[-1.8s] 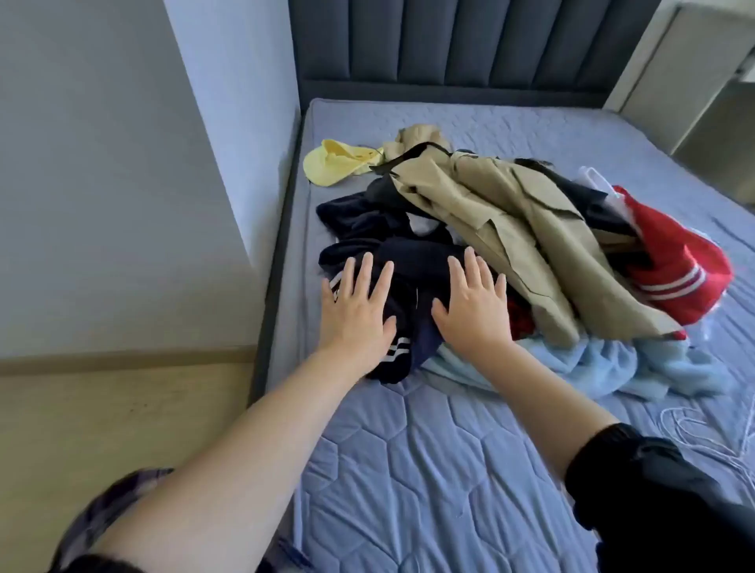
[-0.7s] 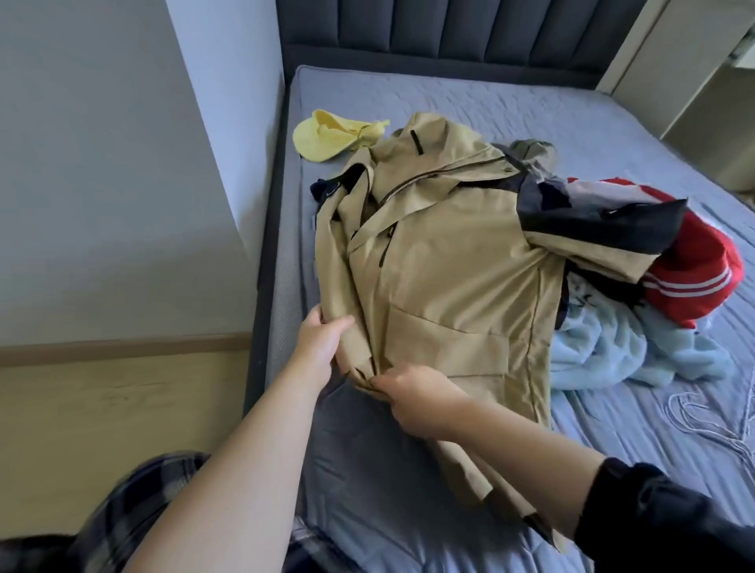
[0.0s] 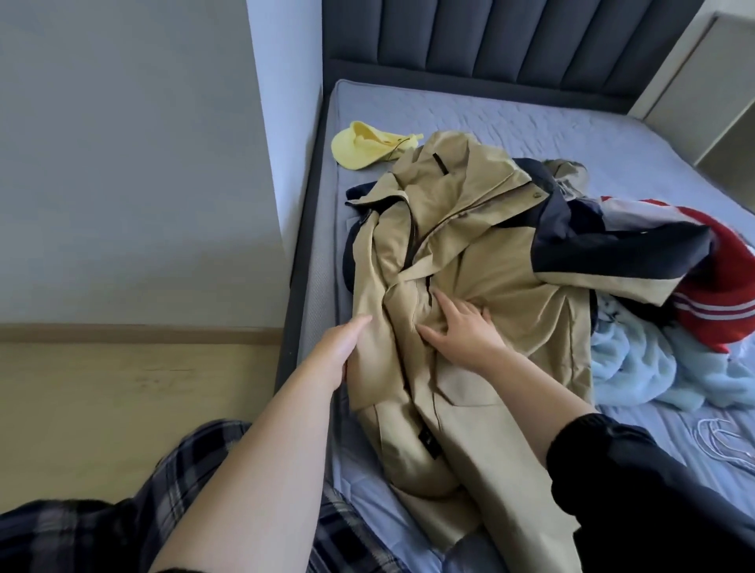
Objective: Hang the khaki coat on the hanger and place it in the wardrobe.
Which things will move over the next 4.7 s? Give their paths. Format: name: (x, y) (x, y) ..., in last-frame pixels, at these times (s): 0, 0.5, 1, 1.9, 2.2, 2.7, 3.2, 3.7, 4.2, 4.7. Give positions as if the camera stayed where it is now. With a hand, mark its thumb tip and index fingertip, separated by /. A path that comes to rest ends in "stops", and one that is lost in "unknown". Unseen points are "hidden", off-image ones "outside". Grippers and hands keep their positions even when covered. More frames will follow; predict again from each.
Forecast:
khaki and black hooded coat: (472, 313) (466, 315) (465, 322) (463, 333) (460, 343) (462, 339) (475, 354) (496, 365) (502, 365) (484, 352)
left hand: (373, 316)/(372, 330) (367, 322)/(365, 321) (342, 324)/(341, 336) (379, 342)/(364, 306) (371, 331)/(364, 314) (375, 333)/(356, 315) (450, 383)/(440, 346) (549, 381)/(576, 314) (534, 343)/(571, 301) (577, 377)/(609, 331)
right hand: (419, 325)/(437, 288) (427, 355)/(430, 339) (495, 338)/(473, 278) (484, 274)/(498, 249) (477, 311)/(497, 286) (547, 290)/(561, 266) (645, 365)/(655, 326) (641, 346)/(661, 361) (648, 469)/(641, 438) outside

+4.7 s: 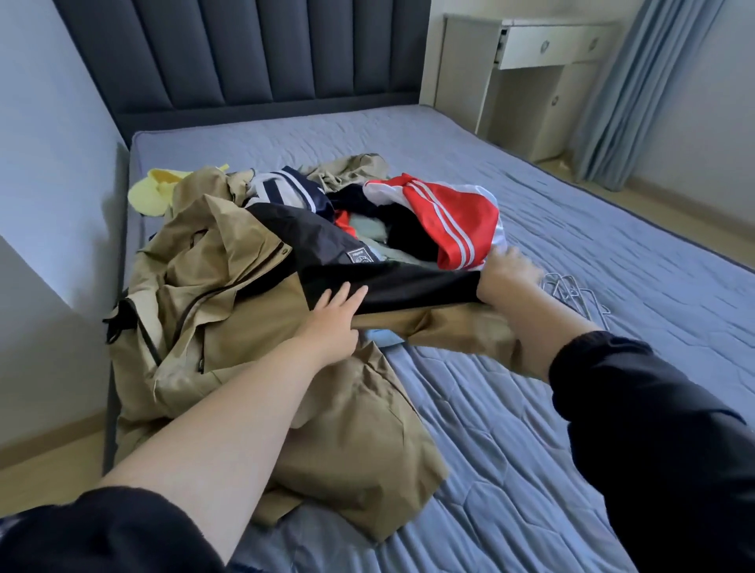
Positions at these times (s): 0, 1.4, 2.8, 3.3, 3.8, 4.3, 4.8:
khaki and black hooded coat: (271, 337) (235, 324) (241, 322) (254, 334) (258, 339) (277, 355) (217, 346)
left hand: (348, 326)/(362, 281) (167, 326)/(164, 324) (174, 311)/(179, 293) (203, 344)/(211, 342) (205, 336)/(221, 323) (222, 364)/(222, 373) (81, 308)/(87, 305)
right hand: (488, 287)/(502, 251) (213, 307)/(211, 312) (242, 259)/(243, 245) (229, 286)/(231, 306) (237, 281)/(239, 280) (273, 326)/(265, 318) (251, 285)/(251, 276)

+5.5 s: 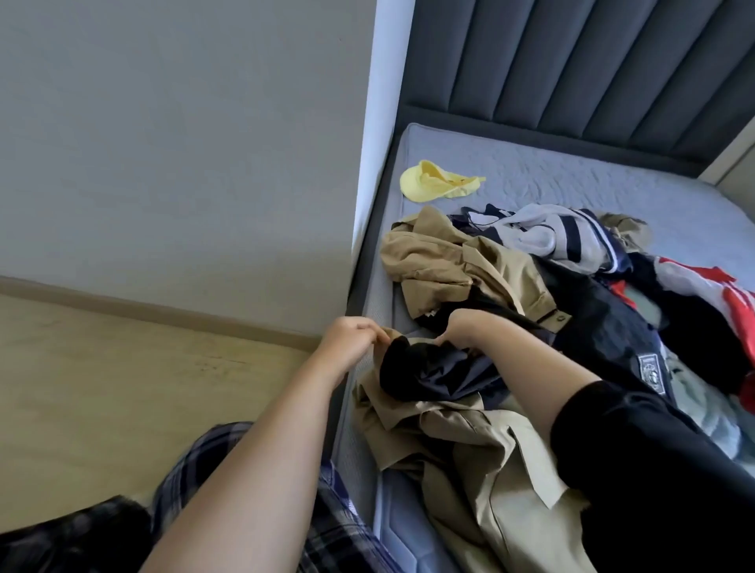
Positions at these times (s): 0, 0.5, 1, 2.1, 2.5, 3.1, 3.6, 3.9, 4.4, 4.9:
khaki and black hooded coat: (478, 378) (478, 378) (446, 356) (475, 373) (462, 369) (469, 383) (479, 395) (483, 402) (476, 444) (462, 442)
left hand: (369, 336)/(391, 340) (389, 324)/(384, 313) (285, 281)/(281, 270) (383, 343)/(376, 297) (370, 369)/(372, 334) (408, 427)/(404, 394) (390, 436)/(395, 440) (376, 427)/(376, 437) (395, 509)/(410, 522) (370, 441)/(332, 421)
right hand: (438, 333)/(450, 328) (436, 286)/(426, 291) (378, 226)/(356, 191) (410, 355)/(429, 316) (396, 367)/(404, 343) (443, 355)/(428, 349) (455, 505)/(447, 484) (507, 550)/(494, 564) (488, 492)/(461, 436) (489, 414)/(505, 396)

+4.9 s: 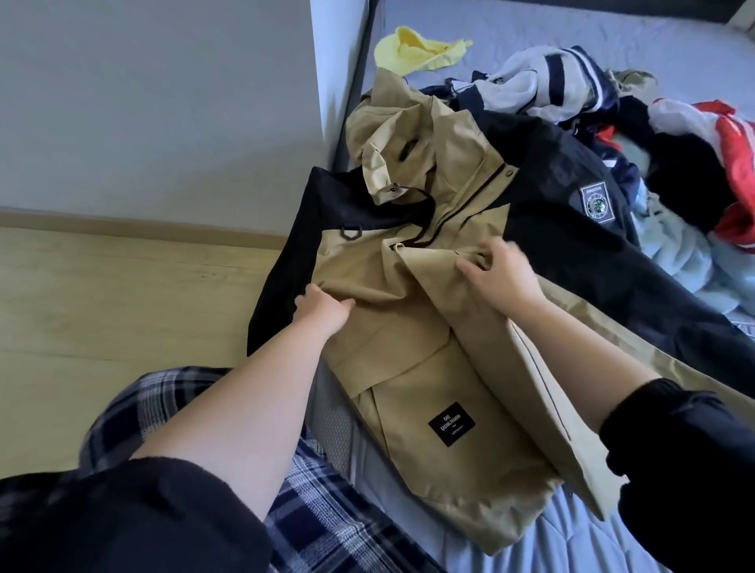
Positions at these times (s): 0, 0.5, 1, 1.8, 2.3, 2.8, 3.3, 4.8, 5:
khaki and black hooded coat: (442, 301) (440, 304) (434, 296) (435, 272) (448, 300) (448, 300) (443, 296) (475, 310) (451, 293)
white wire hanger: hidden hidden hidden hidden hidden hidden hidden (635, 170) (541, 143)
left hand: (350, 298)/(316, 288) (330, 302)/(347, 282) (360, 252)/(362, 235) (376, 182)/(345, 172) (487, 289)/(503, 243) (542, 389)/(559, 346) (557, 387)/(591, 342) (466, 304)/(485, 279) (405, 278)/(422, 264)
right hand: (459, 259)/(476, 245) (447, 295)/(427, 266) (431, 210)/(428, 209) (450, 180)/(439, 186) (530, 262)/(537, 223) (625, 418)/(629, 398) (644, 418)/(647, 422) (632, 249)/(616, 245) (540, 220)/(530, 222)

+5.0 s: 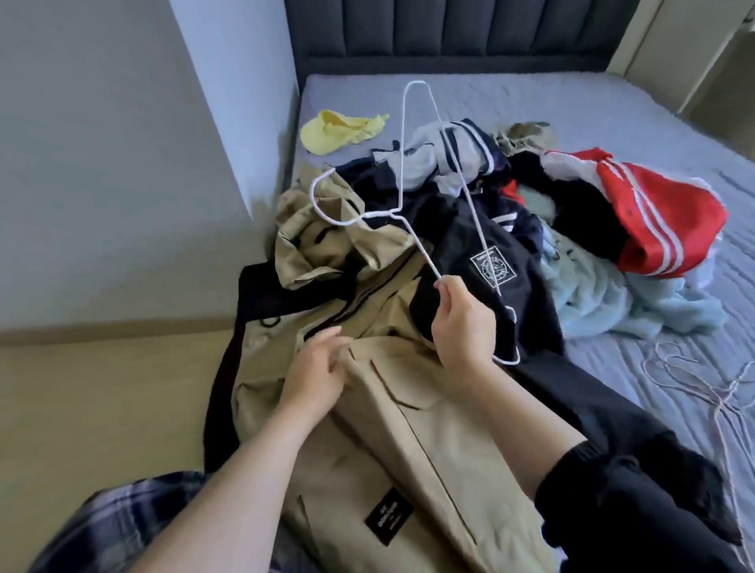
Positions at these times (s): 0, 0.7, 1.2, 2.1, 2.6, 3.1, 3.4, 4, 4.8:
khaki and black hooded coat: (383, 366) (363, 348) (356, 358) (360, 373) (348, 378) (320, 363) (327, 355) (351, 367) (348, 357)
white wire hanger: (431, 219) (431, 254) (412, 220) (380, 271) (374, 285) (297, 268) (288, 259) (285, 262) (268, 264)
left hand: (334, 360)/(351, 341) (306, 286)/(305, 287) (289, 316)/(298, 311) (194, 312)/(214, 315) (215, 282)/(235, 288) (281, 312)/(283, 332) (268, 297)/(221, 250) (244, 286)/(246, 289) (211, 312)/(222, 299)
right hand: (446, 287)/(438, 290) (430, 317)/(419, 325) (400, 256)/(398, 240) (430, 249)/(414, 248) (424, 275)/(410, 276) (320, 246)/(306, 250) (312, 243)/(299, 242) (371, 269)/(391, 248) (430, 195)/(429, 196)

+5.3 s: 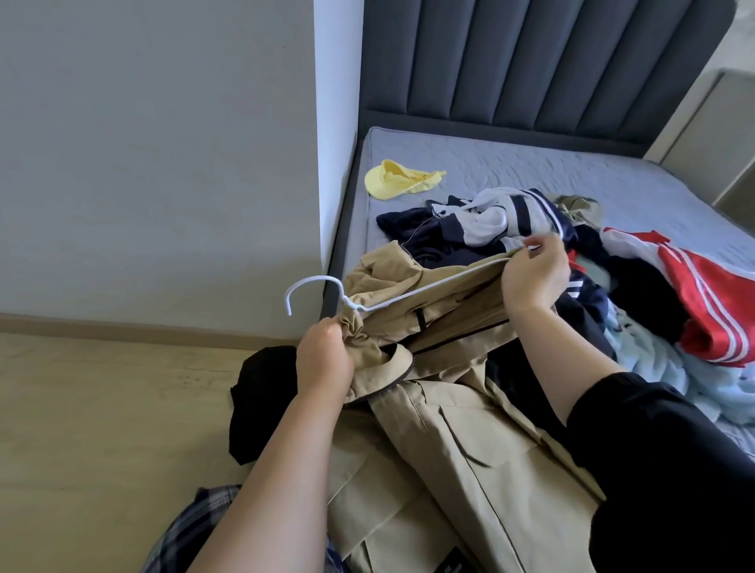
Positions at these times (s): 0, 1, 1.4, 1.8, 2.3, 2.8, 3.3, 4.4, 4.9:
khaki and black hooded coat: (425, 408) (429, 412) (420, 417) (392, 377) outside outside outside outside outside
white wire hanger: (383, 313) (376, 314) (368, 310) (308, 245) outside outside hidden outside outside
left hand: (329, 336)/(341, 329) (347, 330)/(355, 340) (341, 315)/(347, 325) (269, 263)/(278, 255) unknown
right hand: (532, 256)/(524, 241) (439, 263)/(424, 256) (434, 271)/(423, 249) (372, 225)/(358, 235) outside outside unknown

